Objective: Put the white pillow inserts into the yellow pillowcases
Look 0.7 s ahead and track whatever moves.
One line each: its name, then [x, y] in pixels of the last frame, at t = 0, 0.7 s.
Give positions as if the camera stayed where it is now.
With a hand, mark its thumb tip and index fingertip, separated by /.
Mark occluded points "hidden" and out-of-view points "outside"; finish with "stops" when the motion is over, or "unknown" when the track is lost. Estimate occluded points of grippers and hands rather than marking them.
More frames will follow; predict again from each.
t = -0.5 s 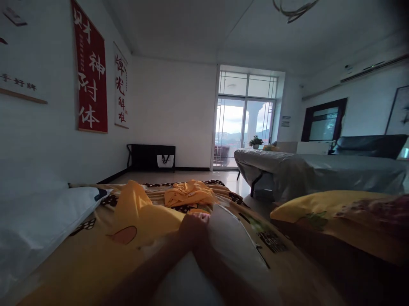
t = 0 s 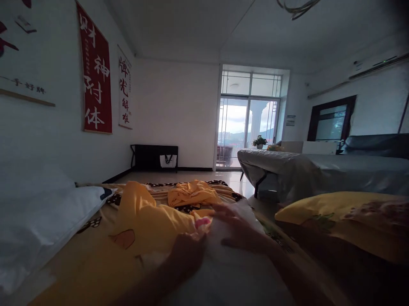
yellow pillowcase with rabbit print: [150, 226] [158, 201]
white pillow insert: [227, 262] [207, 234]
left hand: [202, 244]/[204, 238] [185, 285]/[184, 290]
right hand: [222, 244]/[207, 218] [224, 180]/[223, 182]

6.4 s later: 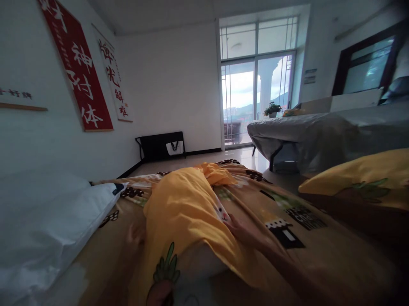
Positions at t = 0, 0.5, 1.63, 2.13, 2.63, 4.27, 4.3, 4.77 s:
yellow pillowcase with rabbit print: [184, 228] [186, 218] [192, 258] [195, 276] [179, 203] [178, 182] [177, 179] [177, 177]
white pillow insert: [201, 270] [201, 270] [201, 270] [201, 270] [201, 270] [192, 219] [191, 214] [190, 204]

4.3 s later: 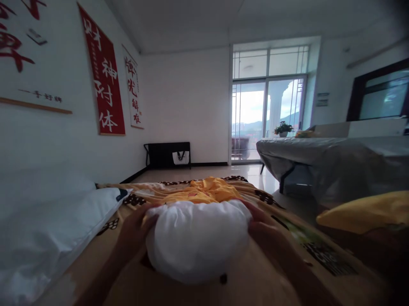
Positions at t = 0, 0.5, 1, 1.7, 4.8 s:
yellow pillowcase with rabbit print: [187, 196] [185, 194] [185, 205] [187, 204] hidden
white pillow insert: [199, 240] [198, 222] [197, 234] [202, 239] hidden
left hand: [157, 217]/[159, 208] [172, 202]/[175, 210] [195, 211]/[194, 219] [195, 210]/[194, 218] unknown
right hand: [246, 222]/[234, 203] [217, 206]/[213, 205] unknown

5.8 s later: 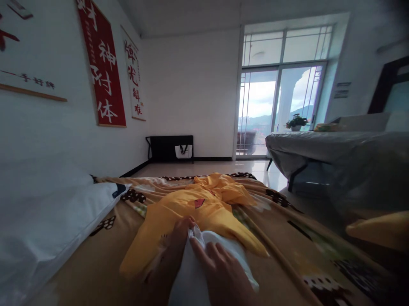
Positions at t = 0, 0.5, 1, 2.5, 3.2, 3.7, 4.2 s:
yellow pillowcase with rabbit print: hidden [191, 219] hidden [196, 194] [196, 206] [195, 211] [195, 211]
white pillow insert: [201, 272] [197, 270] [191, 265] [211, 243] [215, 259] [222, 262] hidden
right hand: [211, 271]/[191, 243] [197, 286]/[195, 284] [216, 248]/[198, 242] [231, 212]/[221, 204] [221, 223]/[213, 221] [222, 218]/[217, 216] unknown

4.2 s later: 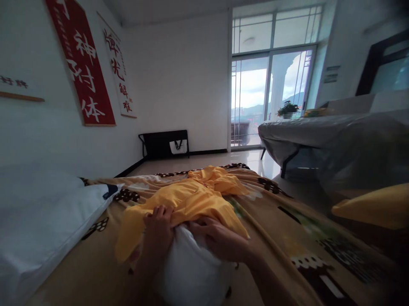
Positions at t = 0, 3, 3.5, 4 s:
yellow pillowcase with rabbit print: [185, 206] hidden [166, 245] [168, 272]

